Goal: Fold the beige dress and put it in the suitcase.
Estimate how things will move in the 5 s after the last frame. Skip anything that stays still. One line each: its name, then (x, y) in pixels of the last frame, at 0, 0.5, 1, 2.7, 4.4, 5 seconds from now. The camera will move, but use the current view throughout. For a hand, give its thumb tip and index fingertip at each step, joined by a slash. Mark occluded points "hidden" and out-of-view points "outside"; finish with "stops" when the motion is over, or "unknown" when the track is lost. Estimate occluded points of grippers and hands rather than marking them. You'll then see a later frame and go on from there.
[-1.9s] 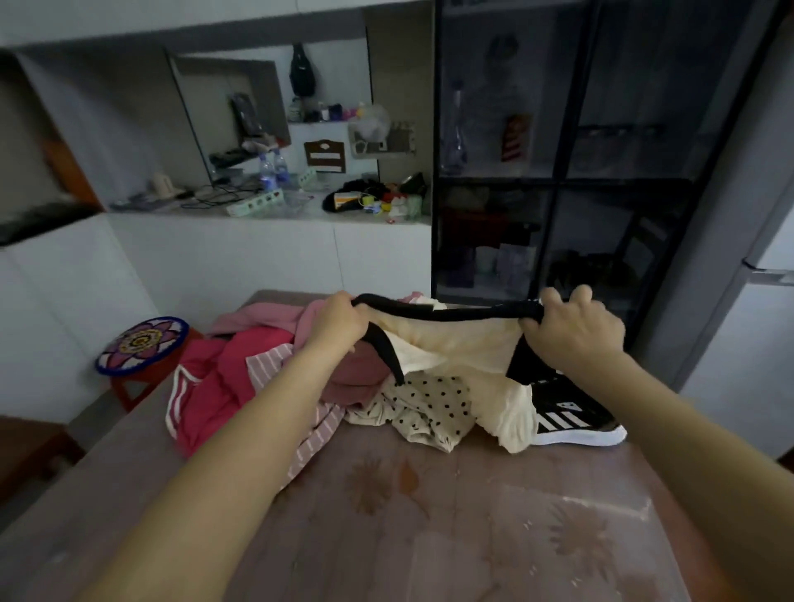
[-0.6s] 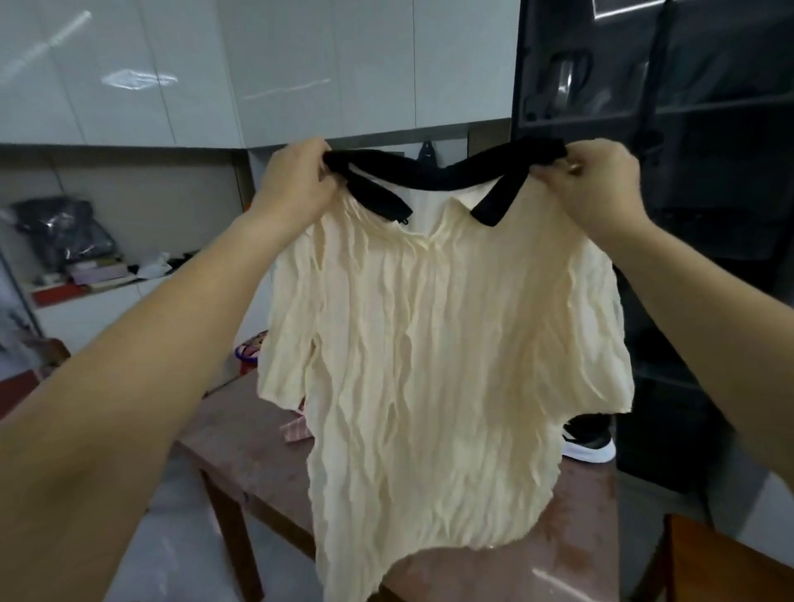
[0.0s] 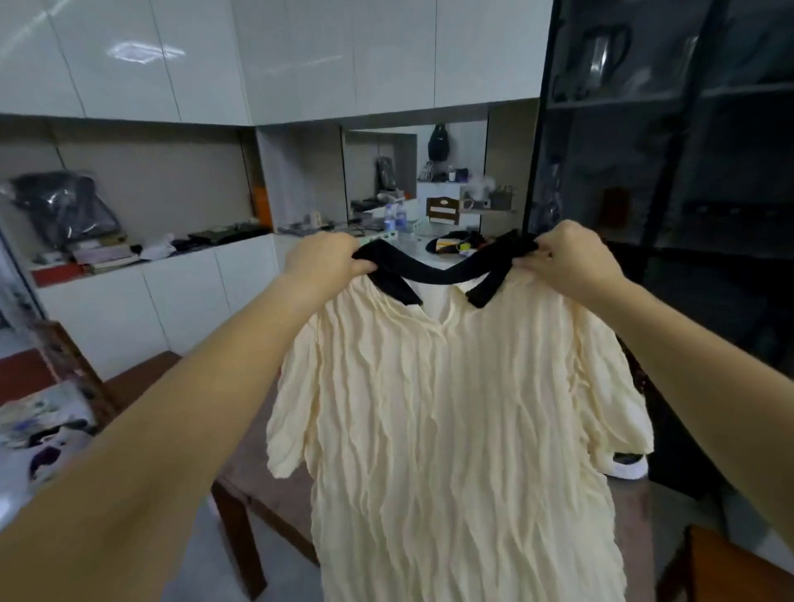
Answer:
beige ruffled dress with black collar: (459, 453) (436, 444) (436, 456) (470, 492) (440, 471) (433, 484)
left hand: (375, 262)/(351, 266) (393, 358)/(384, 351) (395, 355)/(386, 353) (531, 419)/(531, 396) (358, 386)/(360, 381) (360, 396)/(355, 397)
right hand: (514, 259)/(536, 268) (477, 357)/(486, 357) (465, 371)/(472, 356) (585, 578)/(589, 575) (404, 487)/(414, 503) unknown

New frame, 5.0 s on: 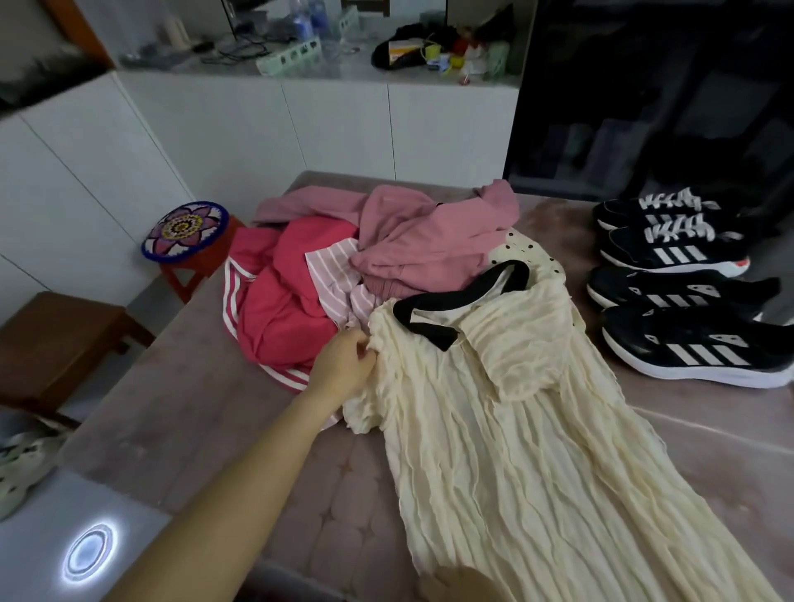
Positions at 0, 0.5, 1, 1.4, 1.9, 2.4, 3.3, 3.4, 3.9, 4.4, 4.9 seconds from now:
beige ruffled dress with black collar: (527, 465) (549, 488) (551, 491) (566, 484) (575, 494) (589, 514) (588, 515) (587, 516) (594, 529) (576, 493) (578, 489)
left hand: (373, 350)/(366, 353) (340, 348)/(338, 353) (331, 391)/(310, 398) (451, 338)/(448, 344) outside outside outside outside outside outside/(552, 587) outside/(535, 582)

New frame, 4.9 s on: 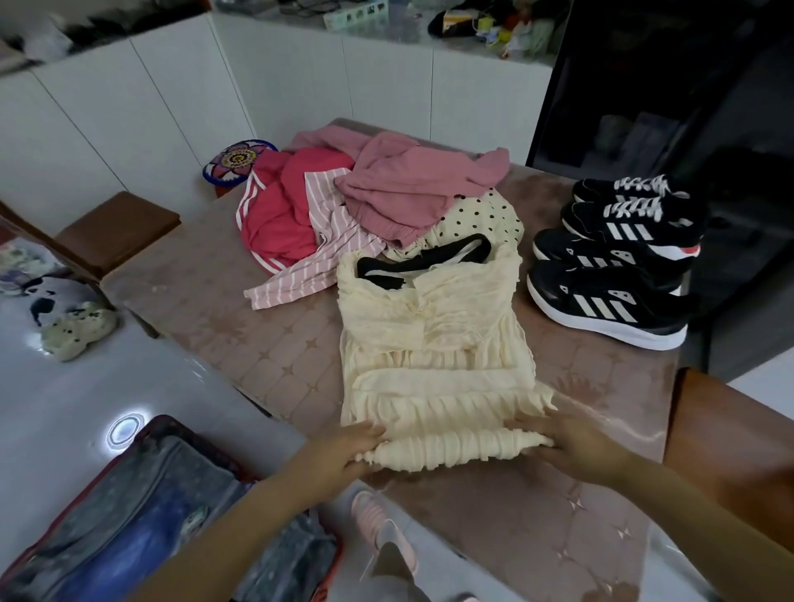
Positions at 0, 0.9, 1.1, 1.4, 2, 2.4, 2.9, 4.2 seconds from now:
beige ruffled dress with black collar: (437, 362) (443, 385) (435, 367) (434, 372) (435, 367) (441, 362) (459, 378) (498, 388)
left hand: (386, 469)/(391, 426) (365, 337)/(351, 356) (359, 297)/(342, 318) (351, 327)/(329, 315) (374, 329)/(353, 299) (365, 333)/(364, 324) (393, 413)/(389, 361) (490, 367)/(500, 334)
right hand: (526, 448)/(504, 422) (499, 341)/(503, 340) (487, 299)/(491, 296) (485, 309)/(507, 310) (488, 324)/(506, 302) (356, 466)/(341, 436) (446, 452)/(424, 432) (530, 369)/(536, 359)

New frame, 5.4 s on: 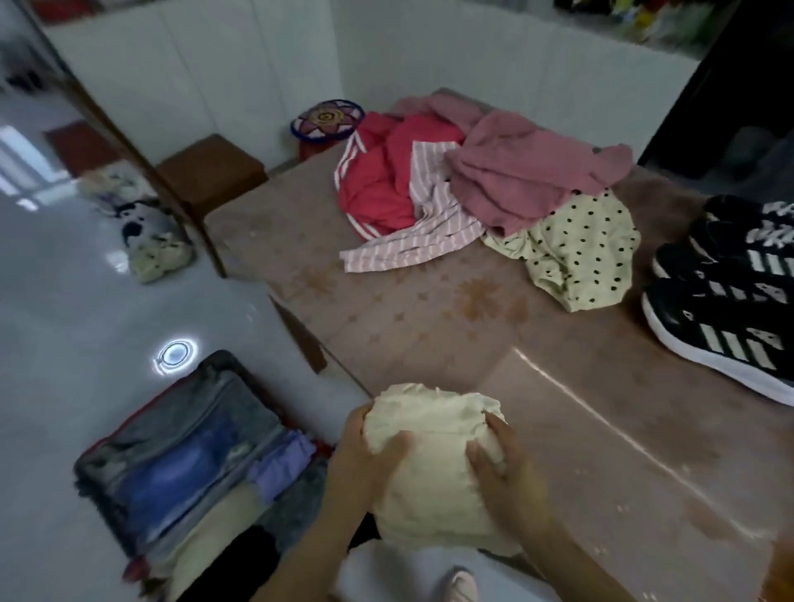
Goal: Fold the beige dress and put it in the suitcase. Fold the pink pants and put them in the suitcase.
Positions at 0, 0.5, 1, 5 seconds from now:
beige ruffled dress with black collar: (437, 465) (236, 521) (274, 522) hidden
left hand: (408, 432)/(386, 407) (186, 490)/(198, 485) (245, 524)/(239, 527) (404, 398)/(375, 350)
right hand: (468, 442)/(484, 412) (254, 489)/(266, 458) (282, 505)/(290, 475) (504, 386)/(517, 342)

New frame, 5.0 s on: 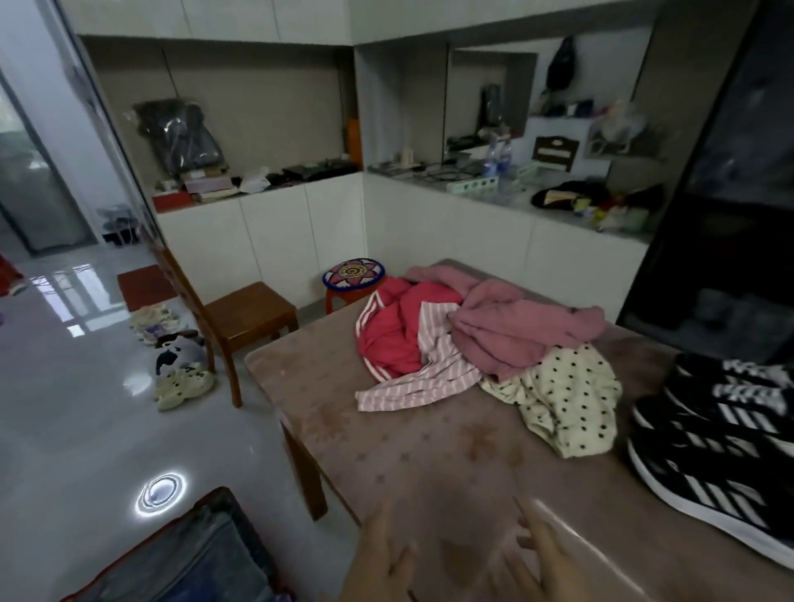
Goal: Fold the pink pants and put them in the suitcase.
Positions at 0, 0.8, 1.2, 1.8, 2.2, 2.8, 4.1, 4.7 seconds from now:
pink pants: (506, 323) (499, 297) (511, 299) (518, 294) (567, 354) (565, 396) outside outside
left hand: (416, 539)/(391, 487) (468, 334)/(462, 307) (487, 311)/(486, 308) (543, 278)/(545, 281) (513, 439)/(486, 377) (479, 431)/(474, 421) outside outside
right hand: (509, 532)/(519, 486) (508, 384)/(526, 347) (498, 375)/(530, 339) (519, 335)/(543, 308) (637, 356)/(716, 317) (684, 408)/(697, 386) outside outside

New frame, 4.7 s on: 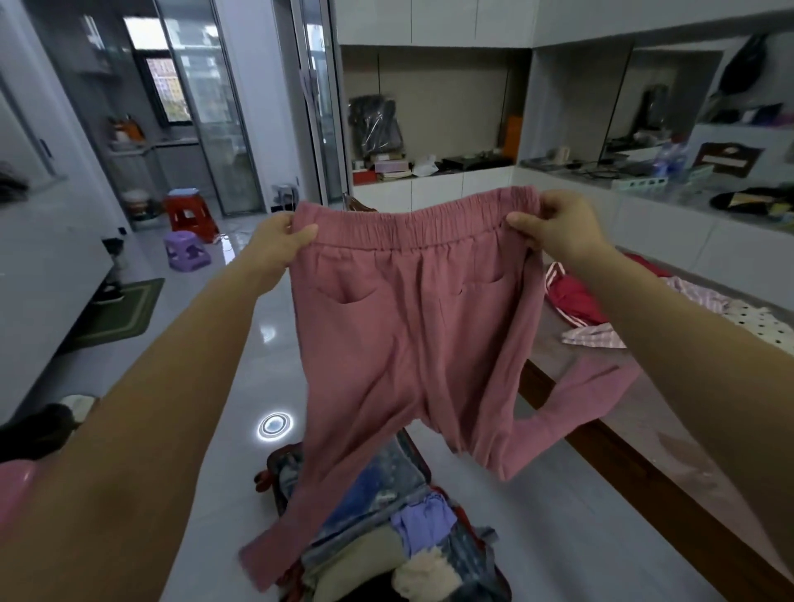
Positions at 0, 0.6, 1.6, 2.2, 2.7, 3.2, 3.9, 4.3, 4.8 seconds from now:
pink pants: (416, 335) (366, 305) (439, 325) (381, 339) (360, 348) (424, 336) (483, 328) (503, 337) (570, 316)
left hand: (317, 227)/(321, 224) (268, 95)/(289, 97) (435, 156)/(403, 146) (341, 252)/(338, 241) (292, 277)/(312, 293) (364, 353)/(377, 341) (413, 359)/(419, 340) (462, 367)/(425, 306) (477, 389)/(476, 389)
right hand: (506, 214)/(519, 219) (459, 107)/(444, 108) (441, 173)/(456, 134) (328, 147)/(329, 104) (357, 171)/(351, 128) (417, 161)/(411, 122) (500, 145)/(488, 105) (522, 163)/(512, 126) (638, 132)/(635, 101)

